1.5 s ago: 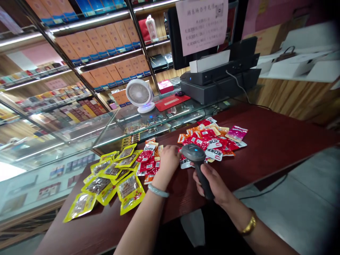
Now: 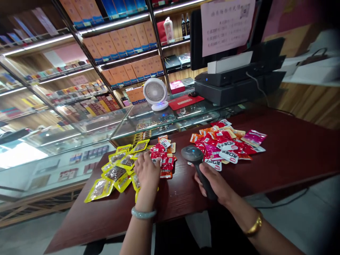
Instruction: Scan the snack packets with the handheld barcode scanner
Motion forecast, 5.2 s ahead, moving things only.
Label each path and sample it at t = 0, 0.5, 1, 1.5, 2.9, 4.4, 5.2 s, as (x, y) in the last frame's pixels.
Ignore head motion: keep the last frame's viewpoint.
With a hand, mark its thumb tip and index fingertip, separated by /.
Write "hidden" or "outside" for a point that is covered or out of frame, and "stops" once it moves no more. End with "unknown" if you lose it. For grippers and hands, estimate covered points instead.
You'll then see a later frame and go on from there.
handheld barcode scanner: (198, 166) (219, 164) (205, 166) (188, 171) (215, 164) (216, 152) (205, 160)
red and white snack packet: hidden (198, 158) (187, 159) (159, 160) hidden hidden hidden
orange snack packet: hidden hidden hidden hidden hidden (206, 132) (183, 150)
left hand: (158, 158)/(149, 153) (200, 159)/(190, 155) (190, 163)/(183, 161) (161, 167)/(151, 157) (185, 142)/(184, 143) (195, 136)/(194, 131) (174, 147)/(171, 146)
right hand: (200, 164)/(197, 171) (221, 161)/(218, 169) (208, 162)/(201, 166) (190, 168)/(189, 174) (217, 162)/(213, 167) (218, 147)/(216, 157) (207, 154)/(201, 160)

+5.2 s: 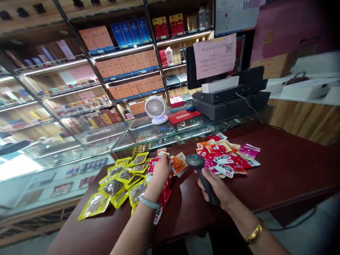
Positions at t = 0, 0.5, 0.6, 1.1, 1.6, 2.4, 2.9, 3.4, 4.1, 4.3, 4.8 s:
handheld barcode scanner: (200, 174) (184, 183) (185, 183) (202, 181) (220, 179) (199, 182) (191, 187) (206, 183) (223, 180) (222, 180) (214, 177)
orange snack packet: (179, 164) (156, 177) (160, 184) stops
red and white snack packet: hidden hidden hidden hidden (204, 153) (184, 163) (163, 171) (157, 172) stops
magenta snack packet: hidden hidden hidden hidden hidden (209, 161) (209, 161) (209, 161) (207, 160) (206, 160) (199, 165)
left hand: (171, 161)/(169, 160) (154, 174)/(152, 171) (154, 175)/(152, 168) (184, 174)/(183, 165) (201, 152)/(199, 152) (176, 163)/(178, 163) (157, 168)/(156, 171) (175, 166)/(175, 163) (203, 165)/(198, 163) (202, 166)/(199, 161) (192, 167)/(189, 168)
right hand: (202, 168)/(197, 174) (185, 177)/(183, 185) (186, 178)/(184, 186) (205, 176)/(201, 183) (224, 174)/(216, 179) (202, 177)/(198, 186) (193, 182)/(192, 192) (209, 179)/(207, 187) (227, 175)/(223, 185) (224, 175)/(220, 184) (217, 173)/(214, 181)

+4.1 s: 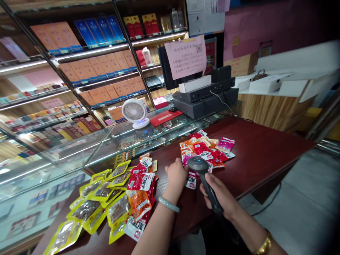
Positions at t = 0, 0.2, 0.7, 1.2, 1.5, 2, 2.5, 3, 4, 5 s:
handheld barcode scanner: (203, 178) (202, 179) (194, 178) (184, 180) (174, 184) (169, 187) (192, 181) (189, 186) (180, 184) (198, 185)
magenta snack packet: (188, 161) (186, 161) (179, 167) (170, 178) (159, 181) (138, 183) (128, 201) stops
red and white snack packet: (192, 179) (192, 179) (192, 179) (192, 179) (192, 179) (192, 179) (192, 179) (170, 178) (140, 173) hidden
red and white snack packet: hidden hidden hidden hidden hidden hidden hidden (188, 162) (188, 162) (175, 162)
left hand: (186, 165)/(182, 164) (185, 167)/(183, 162) (175, 170)/(172, 171) (164, 175)/(162, 181) (155, 178)/(153, 185) (129, 187)/(124, 186) (181, 186)/(172, 183) (173, 182)/(165, 179) (145, 174)/(137, 169) (170, 162)/(168, 164)
right hand: (205, 173)/(203, 183) (203, 174)/(201, 183) (196, 173)/(194, 182) (186, 175)/(186, 186) (175, 179)/(176, 189) (170, 183)/(171, 191) (193, 177)/(193, 186) (191, 181)/(189, 189) (182, 179)/(181, 187) (200, 179)/(196, 186)

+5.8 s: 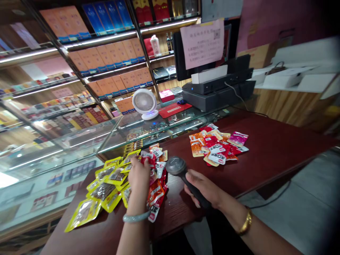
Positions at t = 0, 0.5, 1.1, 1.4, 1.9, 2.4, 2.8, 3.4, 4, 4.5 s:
handheld barcode scanner: (184, 179) (203, 169) (216, 164) (215, 165) (190, 174) (172, 179) (206, 167) (229, 162) (211, 161) (192, 165)
orange snack packet: (198, 148) (198, 148) (201, 140) (191, 146) (165, 152) (149, 166) (170, 156) (170, 156) hidden hidden
orange snack packet: hidden hidden hidden hidden hidden (196, 137) (196, 137) (199, 136) (185, 147) (166, 156)
left hand: (146, 159)/(139, 159) (172, 155)/(165, 151) (198, 146)/(194, 146) (183, 145)/(181, 146) (161, 151)/(158, 151) (145, 165)/(139, 163) (186, 153)/(184, 149) (202, 141)/(199, 139) (180, 146)/(178, 152) (158, 158)/(157, 165)
right hand: (186, 174)/(186, 182) (206, 163)/(202, 171) (220, 158)/(211, 164) (219, 160)/(212, 167) (191, 169)/(190, 177) (173, 173)/(175, 183) (208, 162)/(204, 170) (232, 158)/(225, 165) (215, 156)/(209, 163) (194, 160)/(189, 166)

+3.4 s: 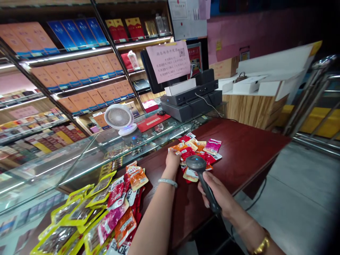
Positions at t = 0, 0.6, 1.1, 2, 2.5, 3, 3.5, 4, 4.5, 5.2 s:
handheld barcode scanner: (201, 177) (183, 179) (163, 188) (161, 193) (185, 181) (186, 186) (164, 200) (166, 199) (174, 199) (210, 180)
orange snack packet: (177, 149) (160, 165) (139, 179) (122, 192) (120, 190) stops
red and white snack packet: hidden hidden (175, 176) (175, 176) (169, 175) (167, 174) (154, 175) (154, 176) (148, 186) (152, 185)
left hand: (181, 153)/(178, 151) (155, 165)/(154, 171) (129, 184)/(129, 192) (108, 195)/(105, 194) (163, 171)/(157, 170) (160, 166)/(159, 166) (148, 170)/(149, 173) (147, 169)/(149, 170) (139, 168)/(140, 168) (195, 168)/(188, 164)
right hand: (203, 172)/(199, 180) (185, 174)/(181, 182) (164, 181)/(162, 188) (162, 187)/(161, 196) (187, 176)/(187, 186) (188, 181)/(184, 188) (166, 192)/(163, 202) (166, 194)/(166, 202) (175, 194)/(176, 201) (212, 175)/(205, 178)

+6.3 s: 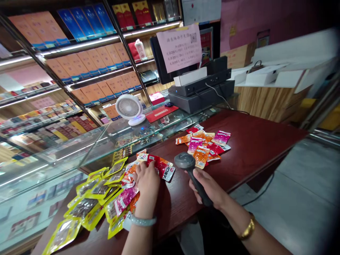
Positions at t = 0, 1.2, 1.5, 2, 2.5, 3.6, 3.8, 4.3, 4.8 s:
handheld barcode scanner: (191, 174) (199, 178) (195, 180) (207, 168) (205, 163) (195, 170) (195, 173) (210, 168) (216, 167)
orange snack packet: (201, 157) (178, 151) (163, 159) (158, 161) stops
orange snack packet: (183, 140) (183, 140) (183, 140) (183, 140) (185, 138) (177, 159) (170, 160) (160, 162) (160, 162)
left hand: (155, 169)/(154, 162) (172, 158)/(171, 157) (158, 161)/(157, 156) (171, 162)/(168, 158) (180, 140)/(179, 137) (176, 162)/(172, 159) (166, 164)/(164, 155) (189, 154)/(183, 151) (192, 146)/(188, 148)
right hand: (194, 169)/(189, 176) (201, 172)/(196, 178) (197, 174)/(194, 178) (211, 164)/(207, 172) (207, 157)/(204, 166) (197, 164)/(194, 173) (196, 169)/(194, 176) (212, 163)/(208, 172) (220, 161)/(215, 171)

